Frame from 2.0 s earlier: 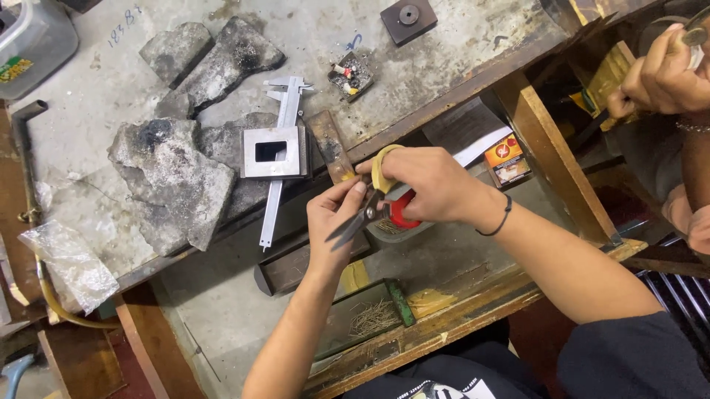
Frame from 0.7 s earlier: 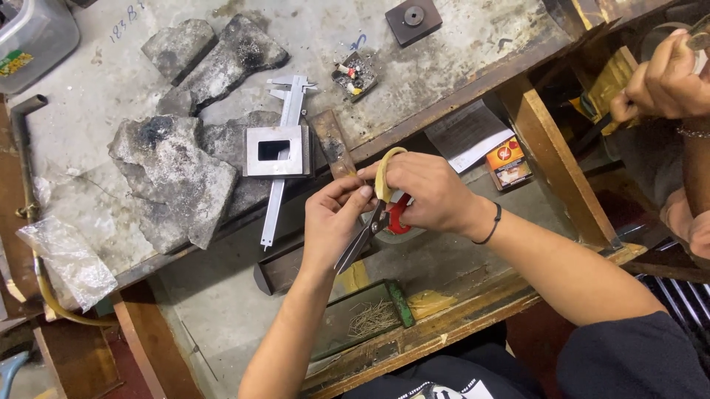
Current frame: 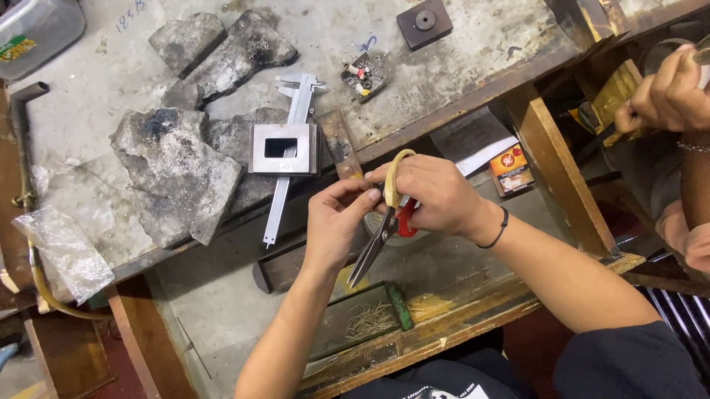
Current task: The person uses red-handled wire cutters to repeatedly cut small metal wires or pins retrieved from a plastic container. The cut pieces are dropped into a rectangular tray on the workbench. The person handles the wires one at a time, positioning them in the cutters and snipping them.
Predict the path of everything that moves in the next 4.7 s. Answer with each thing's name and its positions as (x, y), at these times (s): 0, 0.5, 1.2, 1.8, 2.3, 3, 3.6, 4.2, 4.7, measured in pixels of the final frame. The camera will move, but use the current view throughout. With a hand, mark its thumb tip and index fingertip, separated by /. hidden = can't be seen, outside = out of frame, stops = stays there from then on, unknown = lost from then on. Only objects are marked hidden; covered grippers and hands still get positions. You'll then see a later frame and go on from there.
red and yellow handled cutters: (386, 224) (385, 224) (387, 223) (390, 236) (360, 274) (312, 283) (307, 234) (334, 235) (341, 240)
small bunch of thin metal wires: (375, 186) (372, 187) (377, 188) (378, 195) (336, 227) (288, 265) (284, 263) (274, 254) (274, 252)
left hand: (381, 192)/(378, 184) (379, 191)/(378, 184) (382, 193)/(379, 187) (379, 197)/(380, 198) (326, 254)/(325, 249) (288, 270)/(290, 265) (285, 268)/(286, 267) (275, 262)/(274, 270) (276, 258)/(273, 264)
right hand: (364, 203)/(382, 195) (367, 203)/(383, 195) (368, 200)/(385, 195) (367, 209)/(383, 205) (331, 262)/(348, 250) (290, 284)/(297, 275) (282, 259)/(295, 246) (310, 253)/(322, 241) (318, 255)/(329, 243)

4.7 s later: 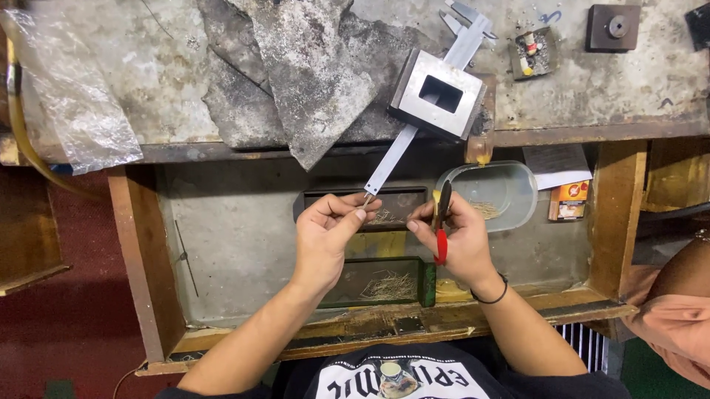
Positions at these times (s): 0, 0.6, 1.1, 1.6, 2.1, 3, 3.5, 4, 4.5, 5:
red and yellow handled cutters: (442, 218) (425, 227) (443, 240) (436, 243) (427, 237) (421, 237) (417, 261) (413, 260) (439, 253) (569, 213)
small bunch of thin metal wires: (365, 204) (366, 203) (366, 203) (366, 201) (365, 202) (365, 204) (363, 234) hidden hidden hidden
left hand: (365, 212)/(359, 217) (366, 210)/(359, 214) (365, 210)/(361, 213) (366, 209)/(360, 212) (365, 209)/(361, 212) (365, 213)/(360, 216) (368, 237)/(360, 243) (354, 248)/(351, 249) (387, 291)/(392, 286) (470, 241)/(471, 235)
right hand: (407, 224)/(423, 215) (404, 230)/(419, 216) (429, 253)/(442, 243) (427, 263)/(441, 251) (416, 258)/(429, 248) (406, 254)/(424, 251) (406, 277)/(429, 277) (403, 271)/(427, 279) (432, 266)/(450, 268) (545, 226)/(596, 223)

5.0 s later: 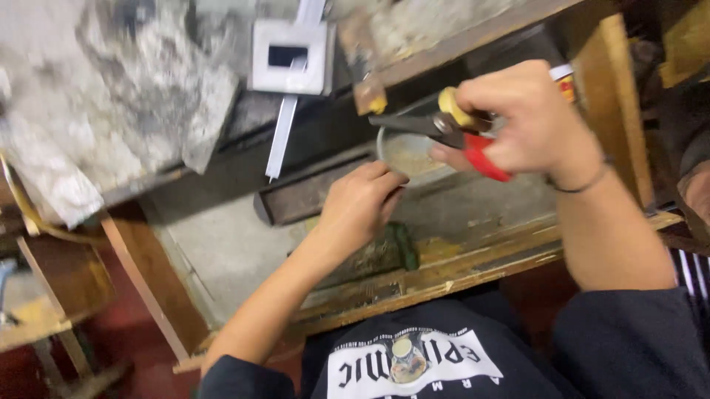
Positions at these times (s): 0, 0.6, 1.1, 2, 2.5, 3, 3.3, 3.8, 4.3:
red and yellow handled cutters: (450, 129) (440, 120) (446, 111) (458, 97) (458, 96) (459, 94) (459, 93) (438, 120) (429, 115)
left hand: (401, 191)/(402, 185) (433, 150)/(431, 136) (434, 157)/(429, 156) (427, 152)/(434, 145) (435, 155)/(439, 148) (434, 150)/(435, 149) (439, 145)/(437, 145) (420, 136)/(428, 141) (437, 134)/(447, 130)
right hand: (428, 152)/(487, 130) (474, 124)/(471, 112) (480, 118)/(471, 105) (488, 110)/(495, 102) (489, 109)/(498, 102) (491, 107)/(498, 98) (493, 106)/(497, 98) (469, 140)/(448, 105) (463, 135)/(447, 112)

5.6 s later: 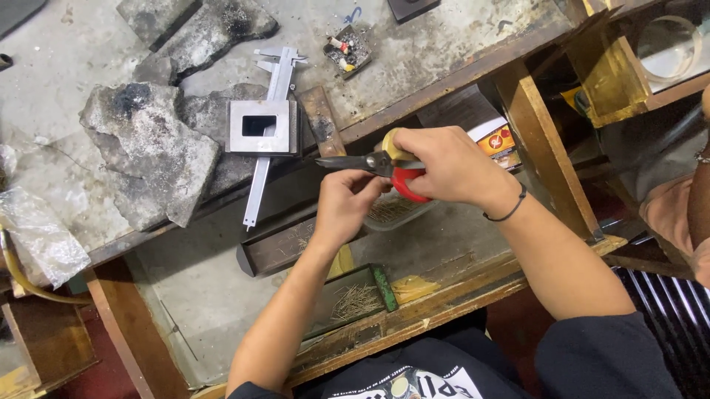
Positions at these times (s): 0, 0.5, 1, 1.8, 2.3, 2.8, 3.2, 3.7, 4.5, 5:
red and yellow handled cutters: (385, 165) (378, 199) (375, 200) (375, 196) (375, 190) (376, 196) stops
left hand: (384, 180)/(389, 177) (375, 168)/(377, 161) (381, 173)/(381, 157) (378, 172)/(376, 159) (365, 166)/(364, 159) (365, 164)/(369, 157) (363, 166)/(370, 160) (365, 168)/(370, 160) (368, 169)/(369, 160) (370, 171)/(371, 160)
right hand: (408, 178)/(399, 156) (378, 184)/(379, 172) (379, 180)/(371, 172) (375, 178)/(374, 170) (374, 172)/(382, 170) (367, 174)/(381, 170) (361, 179)/(377, 175) stops

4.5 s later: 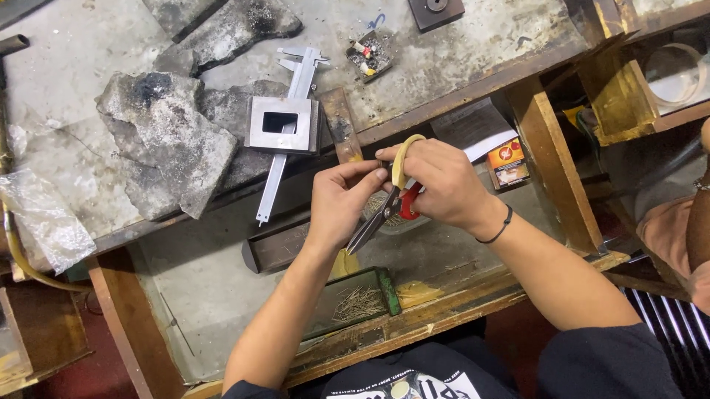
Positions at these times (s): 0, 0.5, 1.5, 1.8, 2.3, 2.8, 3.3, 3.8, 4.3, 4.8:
red and yellow handled cutters: (392, 202) (392, 203) (414, 170) (413, 167) (406, 178) (321, 214) (355, 219) stops
small bunch of thin metal wires: (384, 165) (386, 167) (391, 177) (392, 173) (376, 207) (296, 241) (263, 233) stops
left hand: (385, 172)/(386, 162) (387, 173)/(388, 163) (388, 179)/(393, 173) (390, 180)/(394, 174) (376, 214)/(372, 214) (295, 248)/(297, 254) (264, 239)/(260, 246) (267, 235)/(266, 241) stops
right hand: (379, 179)/(393, 177) (381, 179)/(394, 179) (395, 173)/(412, 169) (397, 172)/(415, 170) (376, 199)/(386, 187) (299, 235)/(306, 222) (334, 232)/(345, 224) stops

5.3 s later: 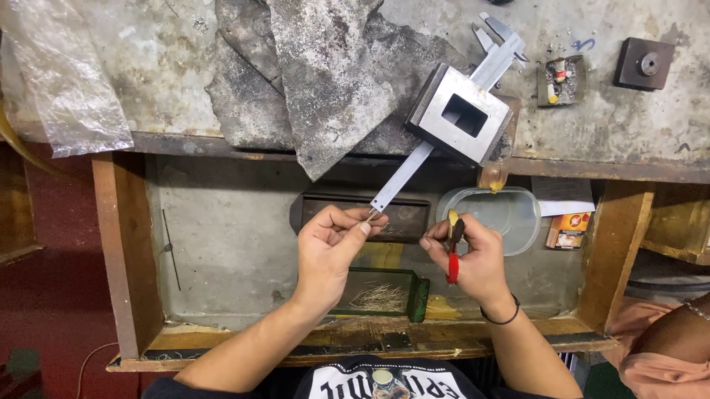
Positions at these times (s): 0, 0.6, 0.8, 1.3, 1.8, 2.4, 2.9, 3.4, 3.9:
red and yellow handled cutters: (454, 241) (452, 240) (454, 241) (452, 256) (433, 266) (427, 260) (423, 256) (421, 257) (408, 280)
small bunch of thin metal wires: (369, 217) (370, 217) (369, 217) (371, 218) (372, 219) (371, 219) (370, 220) (370, 221) (363, 247)
left hand: (368, 226)/(361, 229) (367, 226)/(360, 229) (367, 226)/(361, 228) (367, 225)/(361, 229) (368, 227)/(362, 229) (369, 227)/(364, 229) (370, 227)/(364, 231) (369, 228)/(363, 232) (363, 254)/(354, 260)
right hand: (422, 242)/(437, 238) (422, 242)/(437, 239) (423, 242)/(437, 237) (433, 271)/(444, 254) (419, 287)/(431, 275) (411, 277)/(421, 266) (407, 274)/(417, 264) (406, 274)/(421, 272) (397, 298)/(412, 297)

